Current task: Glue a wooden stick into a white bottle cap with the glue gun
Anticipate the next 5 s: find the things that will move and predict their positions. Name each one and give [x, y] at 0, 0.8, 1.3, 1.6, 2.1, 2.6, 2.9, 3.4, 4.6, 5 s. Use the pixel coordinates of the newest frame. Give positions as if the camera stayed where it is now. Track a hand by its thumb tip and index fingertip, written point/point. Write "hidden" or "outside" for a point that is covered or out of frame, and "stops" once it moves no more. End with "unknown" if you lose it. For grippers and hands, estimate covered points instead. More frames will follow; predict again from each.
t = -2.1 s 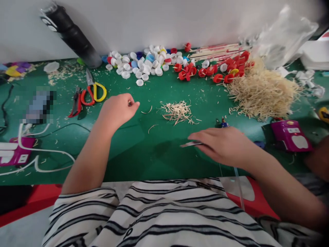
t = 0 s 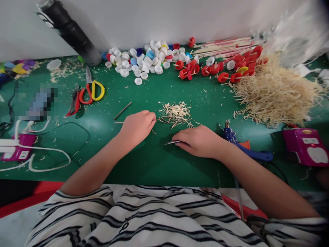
thin wooden stick: [119, 123] [117, 121] [115, 120] [117, 116] [119, 115] [121, 115] [124, 113] [141, 111] [156, 136] [157, 136]
small metal craft knife: [173, 142] [172, 144] [172, 144] [172, 145] [172, 144] [172, 144] [173, 143] [173, 142] [171, 130] [168, 127]
curled wood shaving: hidden [154, 118] [156, 120] [157, 122] [154, 127] hidden hidden hidden hidden hidden
curled wood shaving: [153, 132] [153, 132] [153, 132] [153, 132] [158, 132] [159, 127] hidden hidden hidden hidden
left hand: [152, 121]/[152, 123] [145, 128]/[151, 123] [148, 125]/[148, 128] [149, 125]/[151, 127] [151, 129]/[151, 130] [153, 128]/[151, 130] [155, 125]/[155, 128] [158, 102]/[162, 104] [150, 68]/[154, 110] [163, 72]/[153, 112]
right hand: [178, 143]/[174, 143] [178, 143]/[174, 142] [179, 145]/[175, 143] [179, 144]/[174, 143] [179, 144]/[175, 143] [179, 144]/[174, 142] [179, 143]/[175, 142] [177, 143]/[174, 141] [170, 134]/[174, 128] [169, 131]/[176, 131]

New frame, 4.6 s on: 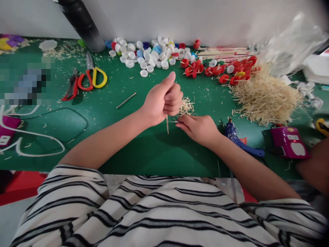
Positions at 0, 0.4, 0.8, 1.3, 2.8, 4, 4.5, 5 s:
small metal craft knife: [176, 122] [173, 120] [173, 120] [173, 128] [172, 126] [172, 124] stops
left hand: [174, 52]/[168, 97] [186, 58]/[167, 100] [182, 66]/[168, 100] [189, 67]/[170, 102] [180, 60]/[166, 97] [185, 59]/[168, 98] [179, 64]/[166, 96] [179, 63]/[166, 97]
right hand: [176, 125]/[178, 122] [175, 123]/[179, 124] [176, 123]/[178, 124] [176, 131]/[181, 130] [175, 129]/[182, 129] [175, 128]/[181, 127] [175, 128]/[182, 128] [173, 127]/[179, 127]

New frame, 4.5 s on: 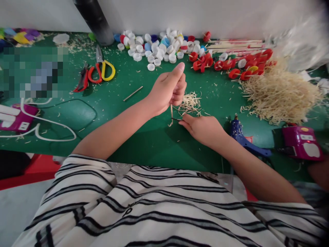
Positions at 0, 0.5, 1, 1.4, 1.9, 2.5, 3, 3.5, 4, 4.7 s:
left hand: [187, 55]/[173, 88] [187, 53]/[172, 89] [189, 56]/[173, 91] [193, 60]/[174, 91] [195, 53]/[174, 91] [195, 54]/[175, 92] [196, 53]/[175, 90] [197, 58]/[176, 89] [195, 52]/[175, 90] [188, 53]/[172, 91]

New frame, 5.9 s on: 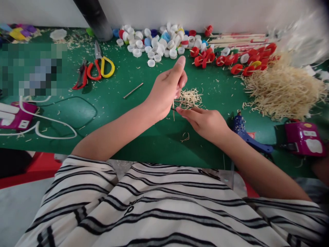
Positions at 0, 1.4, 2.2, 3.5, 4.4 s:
small metal craft knife: [175, 109] [175, 111] [176, 119] [179, 114] [178, 119]
left hand: [188, 46]/[179, 88] [193, 59]/[181, 90] [193, 69]/[177, 93] [198, 71]/[177, 87] [207, 71]/[178, 90]
right hand: [186, 116]/[177, 109] [186, 116]/[177, 111] [187, 122]/[178, 118] [190, 116]/[179, 113] [192, 123]/[181, 118]

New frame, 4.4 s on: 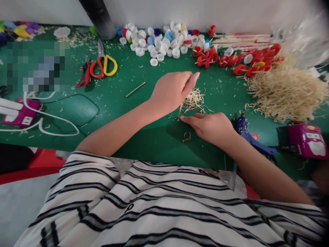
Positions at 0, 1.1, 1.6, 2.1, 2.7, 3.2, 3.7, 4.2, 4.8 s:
thin wooden stick: [180, 110] [183, 116] [185, 115] [182, 113] [179, 108] [180, 108] [178, 102] [178, 103] [180, 105]
small metal craft knife: [180, 119] [195, 124] [186, 121] [190, 116] [181, 100] [181, 101] [179, 115] [175, 115] [179, 104]
left hand: [211, 70]/[181, 89] [207, 81]/[193, 98] [209, 79]/[194, 98] [207, 77]/[190, 97] [206, 71]/[175, 86] [212, 65]/[178, 86] [202, 62]/[171, 84] [203, 65]/[176, 87] [205, 62]/[178, 85]
right hand: [194, 122]/[183, 118] [208, 130]/[197, 123] [200, 127]/[189, 119] [201, 122]/[193, 116] [194, 106]/[185, 101] [193, 107]/[183, 102] [191, 121]/[182, 116] [189, 120]/[176, 114] [191, 112]/[184, 106]

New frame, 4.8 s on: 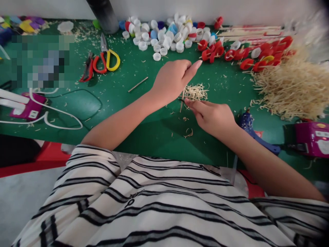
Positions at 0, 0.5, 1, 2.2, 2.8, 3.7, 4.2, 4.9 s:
thin wooden stick: [182, 100] [179, 101] [181, 101] [175, 98] [177, 97] [175, 97] [177, 99] [179, 101]
small metal craft knife: [182, 100] [179, 100] [183, 103] [180, 113] [180, 105] [180, 110] [180, 103] [180, 104]
left hand: [210, 53]/[181, 79] [208, 57]/[180, 79] [207, 57]/[180, 80] [193, 53]/[173, 79] [198, 48]/[174, 77] [194, 51]/[171, 77] [206, 47]/[176, 77] [193, 59]/[178, 75]
right hand: [194, 108]/[186, 102] [192, 108]/[184, 103] [193, 110]/[185, 104] [192, 118]/[183, 112] [192, 113]/[183, 105] [193, 117]/[184, 110] [192, 111]/[184, 103] [192, 111]/[184, 105]

